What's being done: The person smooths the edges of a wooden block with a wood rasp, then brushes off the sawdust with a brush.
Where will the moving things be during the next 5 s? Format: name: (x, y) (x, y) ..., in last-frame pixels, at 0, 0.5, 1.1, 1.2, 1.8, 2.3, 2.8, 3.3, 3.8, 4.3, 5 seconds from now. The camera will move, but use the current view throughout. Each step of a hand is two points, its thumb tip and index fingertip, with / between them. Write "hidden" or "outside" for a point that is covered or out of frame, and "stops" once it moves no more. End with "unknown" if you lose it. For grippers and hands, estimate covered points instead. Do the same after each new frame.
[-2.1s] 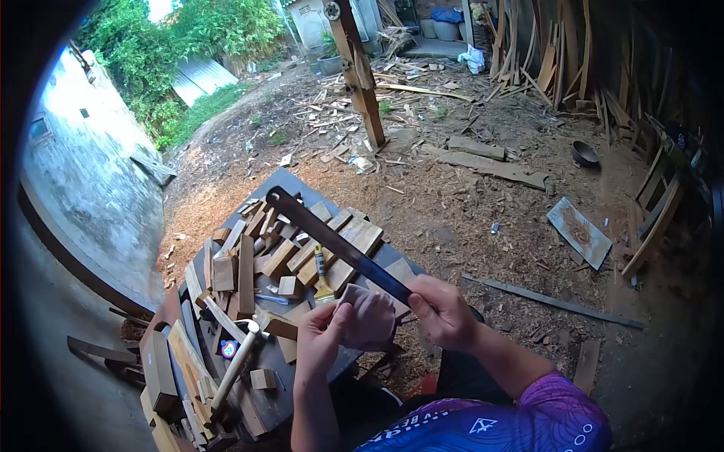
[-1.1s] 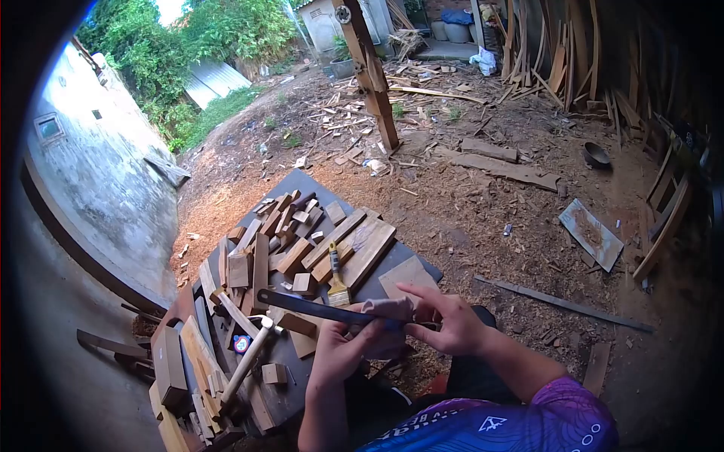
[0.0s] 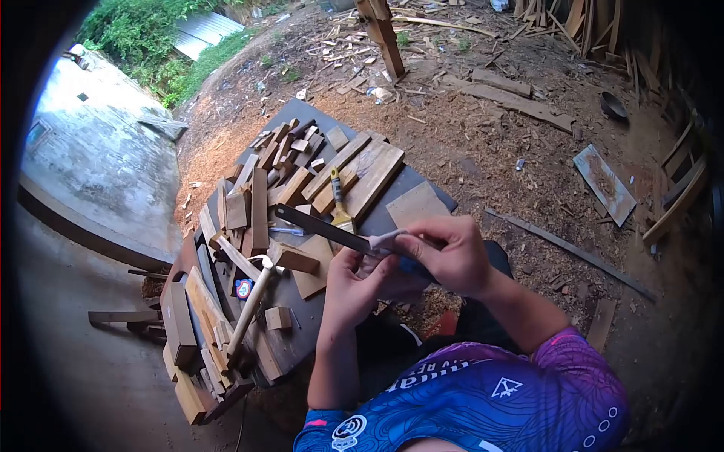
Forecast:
long flat metal blade (rasp): (353, 241) (349, 240) (345, 234) (346, 235) (342, 253) (357, 240) (369, 246) (362, 243) (453, 201) (460, 211) (456, 215)
pale purple cloth: (387, 249) (381, 253) (376, 243) (378, 245) (395, 268) (391, 253) (381, 249) (389, 249) (473, 228) (479, 237) (465, 233)
left hand: (393, 258)/(385, 246) (382, 258)/(385, 252) (373, 244)/(379, 247) (374, 244)/(378, 247) (388, 270)/(388, 248) (383, 251)/(382, 241) (387, 261)/(380, 234) (390, 259)/(379, 223) (419, 244)/(409, 228) (449, 237)/(422, 187) (442, 238)/(416, 187)
right hand: (400, 244)/(396, 236) (397, 278)/(379, 258) (398, 278)/(382, 251) (400, 282)/(389, 259) (417, 275)/(383, 241) (407, 263)/(386, 237) (411, 254)/(388, 234) (413, 269)/(398, 238) (475, 242)/(473, 213) (481, 253)/(481, 222) (471, 255)/(471, 221)

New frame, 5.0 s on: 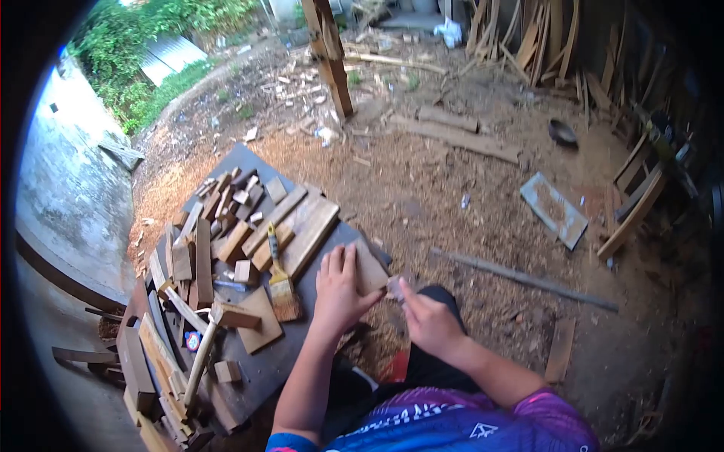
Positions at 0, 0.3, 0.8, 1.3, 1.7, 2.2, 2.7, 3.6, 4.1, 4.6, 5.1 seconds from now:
long flat metal blade (rasp): (388, 273) (392, 295) (379, 270) (384, 277) (384, 273) (387, 270) (383, 266) (386, 273) (395, 277) (389, 268) (392, 277)
pale purple cloth: (398, 290) (406, 316) (391, 287) (396, 293) (397, 289) (399, 287) (396, 283) (396, 288) (407, 292) (402, 282) (405, 290)
right hand: (405, 311)/(403, 278) (419, 328)/(414, 299) (405, 302)/(398, 273) (412, 307)/(404, 281) (411, 303)/(405, 275) (411, 299)/(403, 275) (408, 294)/(402, 270) (409, 301)/(404, 274) (415, 309)/(411, 281) (408, 300)/(406, 274) (412, 309)/(408, 281)

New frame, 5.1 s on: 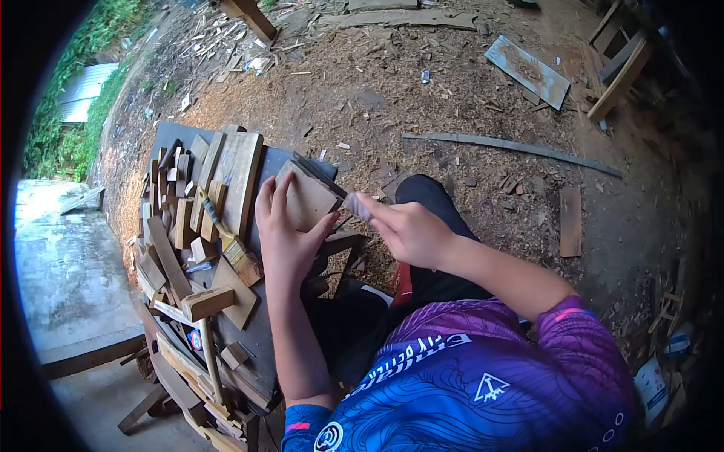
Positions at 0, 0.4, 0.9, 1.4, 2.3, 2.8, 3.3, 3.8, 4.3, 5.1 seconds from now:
long flat metal blade (rasp): (340, 193) (363, 196) (402, 180) (329, 189) (194, 224) stops
pale purple cloth: (358, 207) (382, 204) (426, 195) (344, 219) (210, 226) stops
black metal clamp: hidden hidden hidden (296, 259) (322, 220) (317, 237) (316, 237) (313, 236) (319, 230) (329, 222)
left hand: (330, 218)/(290, 176) (332, 217)/(294, 172) (348, 212)/(348, 204) (343, 308)/(339, 324) (293, 250)/(284, 258) (300, 249)/(291, 254) (298, 248)/(291, 254) (298, 249)/(290, 255) (298, 250)/(296, 260) (299, 255)/(298, 267)
right hand: (378, 225)/(361, 191) (400, 221)/(385, 186) (434, 213)/(422, 182) (395, 215)/(360, 166) (313, 212)/(313, 221) (301, 224)/(299, 222) (327, 226)/(323, 229) (343, 242)/(316, 237) (333, 241)/(350, 239) (340, 229)/(337, 219)

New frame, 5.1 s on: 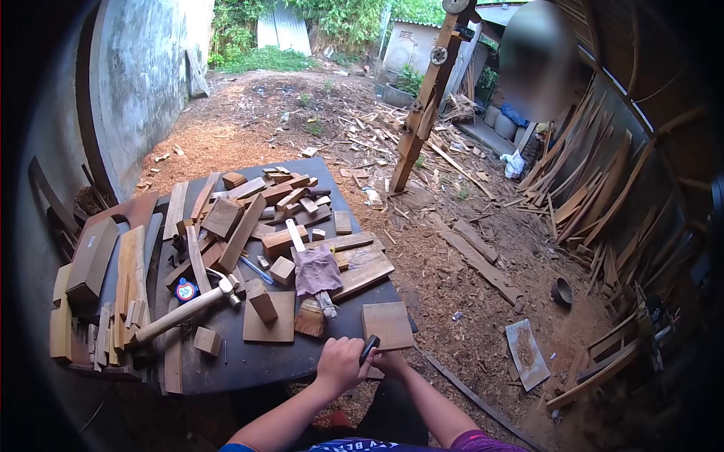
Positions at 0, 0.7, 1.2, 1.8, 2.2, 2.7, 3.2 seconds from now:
right hand: (363, 359)/(365, 352) (351, 375)/(349, 374) (357, 354)/(363, 349) (382, 351)/(376, 349) (367, 366)/(358, 359) (368, 346)/(364, 341) (391, 348)/(386, 343)

